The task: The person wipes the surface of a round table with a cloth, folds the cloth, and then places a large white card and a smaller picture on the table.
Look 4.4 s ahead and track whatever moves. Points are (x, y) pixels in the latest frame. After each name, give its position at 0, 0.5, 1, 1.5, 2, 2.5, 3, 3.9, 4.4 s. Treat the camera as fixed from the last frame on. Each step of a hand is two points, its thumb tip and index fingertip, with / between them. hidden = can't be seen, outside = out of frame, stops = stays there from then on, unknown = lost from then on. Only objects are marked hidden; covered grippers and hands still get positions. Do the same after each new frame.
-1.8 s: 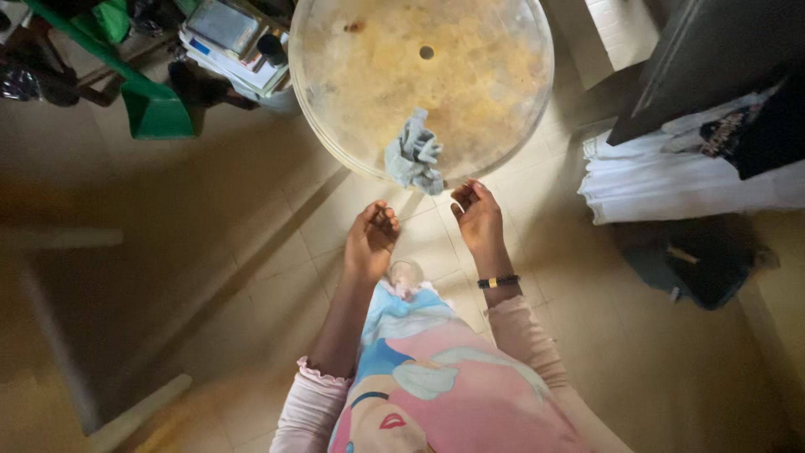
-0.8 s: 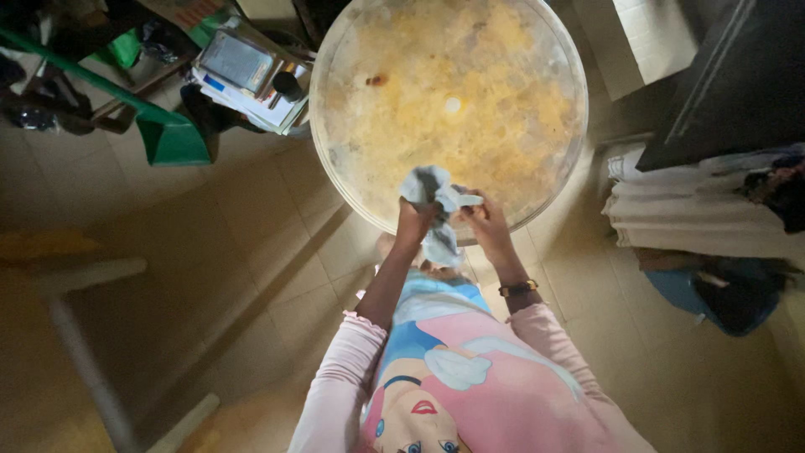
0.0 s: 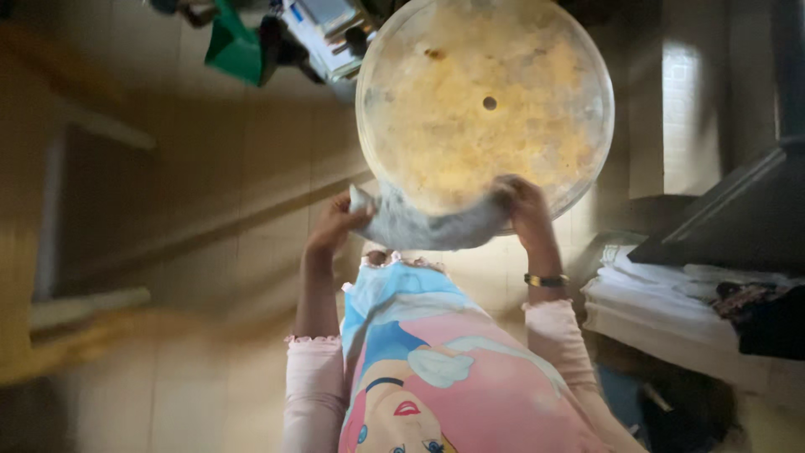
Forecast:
gray cloth: (431, 226) (404, 233) (374, 235) (353, 245) (362, 259) (378, 264) (375, 251) (360, 229) (372, 251)
left hand: (370, 214)/(371, 204) (337, 227)/(344, 229) (352, 222)/(353, 224) (349, 215)/(349, 213) (361, 233)/(369, 215) (358, 239)/(365, 230) (357, 241)/(359, 225) (365, 236)/(364, 216) (377, 258)/(367, 227)
right hand: (502, 186)/(497, 183) (471, 199)/(475, 201) (408, 222)/(412, 209) (410, 247)/(385, 236) (394, 250)/(390, 242) (399, 237)/(396, 195) (401, 211)/(411, 204) (395, 204)/(387, 186) (385, 241)/(382, 224)

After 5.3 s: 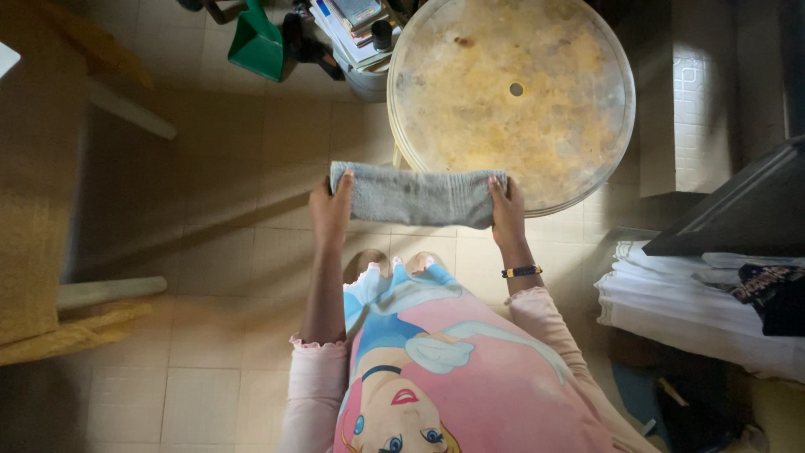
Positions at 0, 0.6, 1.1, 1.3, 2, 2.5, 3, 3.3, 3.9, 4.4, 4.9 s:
gray cloth: (419, 196) (424, 191) (445, 182) (456, 179) (506, 157) (396, 112) (457, 83) (488, 66) (454, 82) (380, 116) (479, 120)
left hand: (349, 174)/(351, 184) (382, 181)/(375, 183) (452, 192)/(436, 181) (458, 187)/(447, 178) (432, 149)/(441, 155) (389, 114)/(381, 120) (377, 99)/(387, 109) (366, 102)/(372, 111) (366, 100)/(375, 110) (370, 125)/(375, 134) (383, 155)/(395, 158)
right hand: (493, 178)/(489, 176) (468, 172)/(473, 172) (461, 177)/(450, 184) (479, 184)/(470, 171) (512, 164)/(523, 150) (413, 126)/(414, 112) (456, 95)/(465, 83) (471, 77)/(484, 62) (457, 90)/(466, 76) (407, 115)/(405, 115) (464, 139)/(471, 119)

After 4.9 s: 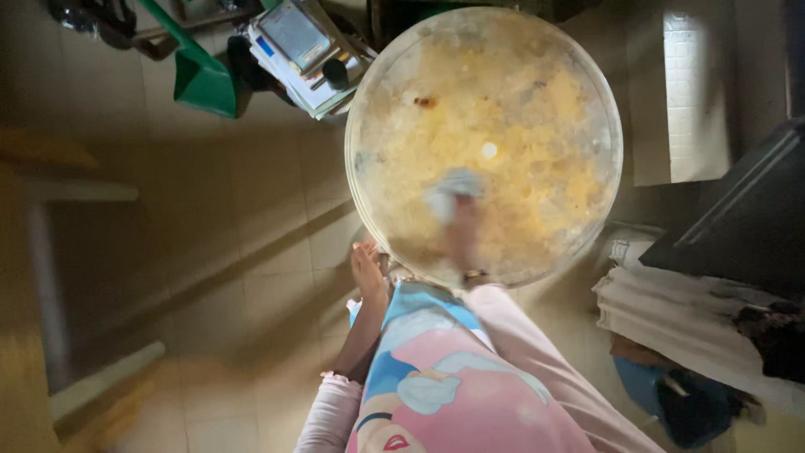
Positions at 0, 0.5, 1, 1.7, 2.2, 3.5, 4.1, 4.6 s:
gray cloth: (454, 191) (416, 230) (423, 254) (452, 215) (571, 211) (528, 244) (476, 241) (486, 226)
left hand: (356, 246)/(370, 242) (363, 256)/(361, 254) (411, 250)/(404, 248) (386, 252)/(392, 253) (372, 256)/(381, 256) (422, 255)/(407, 244) (447, 249)/(428, 237) (486, 238)/(459, 232)
right hand: (440, 213)/(445, 191) (439, 226)/(434, 220) (436, 267)/(433, 235) (441, 238)/(442, 210) (547, 214)/(567, 201) (531, 261)/(534, 241) (491, 256)/(487, 239) (507, 242)/(498, 230)

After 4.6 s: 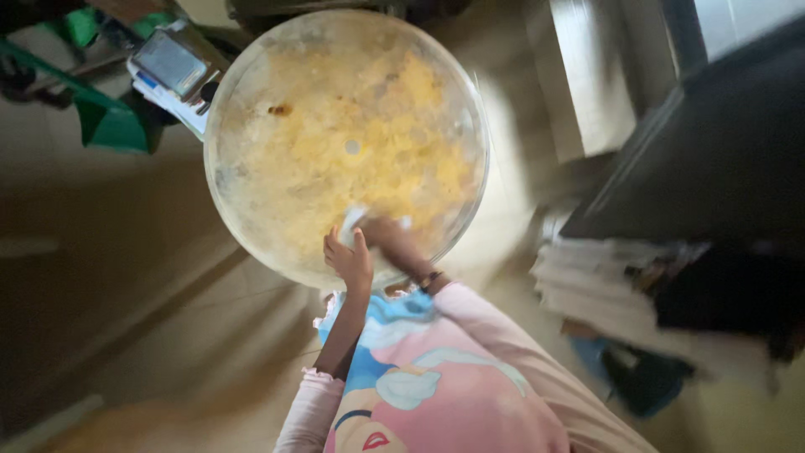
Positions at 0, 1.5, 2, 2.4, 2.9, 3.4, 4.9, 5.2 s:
gray cloth: (356, 224) (410, 185) (396, 164) (433, 67) (375, 207) (444, 66) outside (314, 125)
left hand: (358, 236)/(334, 234) (378, 216)/(358, 221) (400, 204)/(389, 219) (402, 208)/(386, 229) (392, 220)/(380, 233) (404, 198)/(395, 200) (373, 150)/(368, 166) (350, 173)/(344, 186)
right hand: (381, 237)/(369, 226) (431, 194)/(417, 187) (421, 164)/(412, 158) (443, 82)/(436, 65) (393, 203)/(373, 202) (455, 89)/(447, 68) (369, 1)/outside (339, 109)/(316, 103)

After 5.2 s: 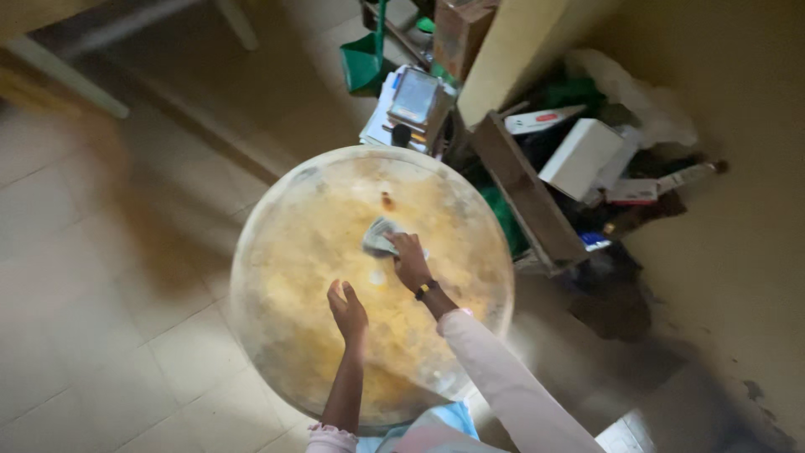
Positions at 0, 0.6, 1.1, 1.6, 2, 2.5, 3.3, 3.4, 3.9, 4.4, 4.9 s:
gray cloth: (382, 237) (364, 188) (450, 176) (269, 253) (433, 241) (404, 244) (389, 274) (417, 269) (207, 295) (305, 308) (299, 310)
left hand: (345, 285)/(336, 282) (301, 274)/(294, 265) (277, 273)/(263, 266) (268, 280)/(243, 276) (278, 297)/(259, 289) (268, 328)/(243, 319) (244, 333)/(219, 325) (233, 324)/(211, 315) (165, 286)/(156, 272) (183, 304)/(183, 288) (181, 308)/(185, 290)
right hand: (406, 253)/(402, 232) (354, 222)/(350, 201) (393, 207)/(399, 190) (319, 242)/(317, 226) (432, 260)/(441, 255) (413, 263)/(423, 255) (401, 286)/(406, 273) (413, 283)/(424, 273) (235, 289)/(235, 278) (293, 317)/(299, 306) (286, 331)/(303, 320)

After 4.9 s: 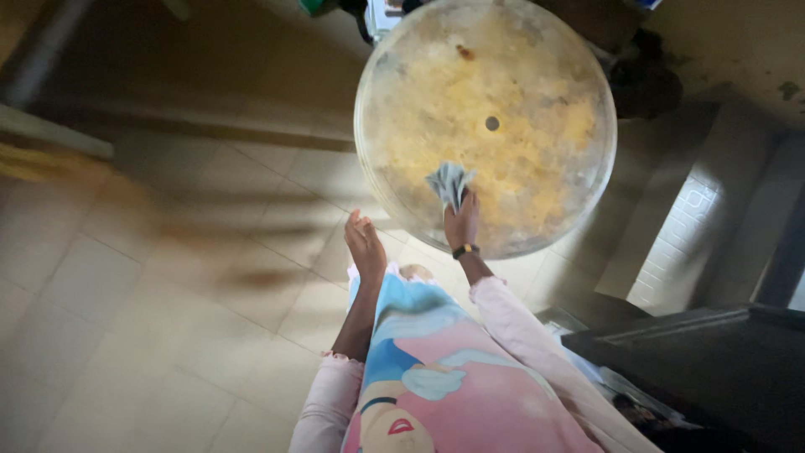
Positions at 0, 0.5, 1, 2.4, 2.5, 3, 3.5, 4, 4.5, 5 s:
gray cloth: (449, 184) (367, 123) (362, 114) (428, 251) (463, 276) (427, 245) (534, 284) (536, 251) (604, 190) (580, 225)
left hand: (368, 221)/(355, 211) (326, 144)/(327, 141) (322, 128)/(326, 132) (372, 221)/(372, 217) (379, 231)/(378, 227) (394, 237)/(394, 234) (436, 218)/(435, 217) (471, 212)/(468, 213) (516, 228)/(514, 229) (554, 207)/(552, 212)
right hand: (447, 207)/(458, 190) (370, 137)/(361, 115) (358, 134)/(349, 118) (427, 269)/(427, 250) (459, 287)/(460, 269) (430, 260)/(426, 248) (524, 292)/(536, 292) (527, 256)/(541, 256) (596, 210)/(608, 195) (578, 241)/(585, 225)

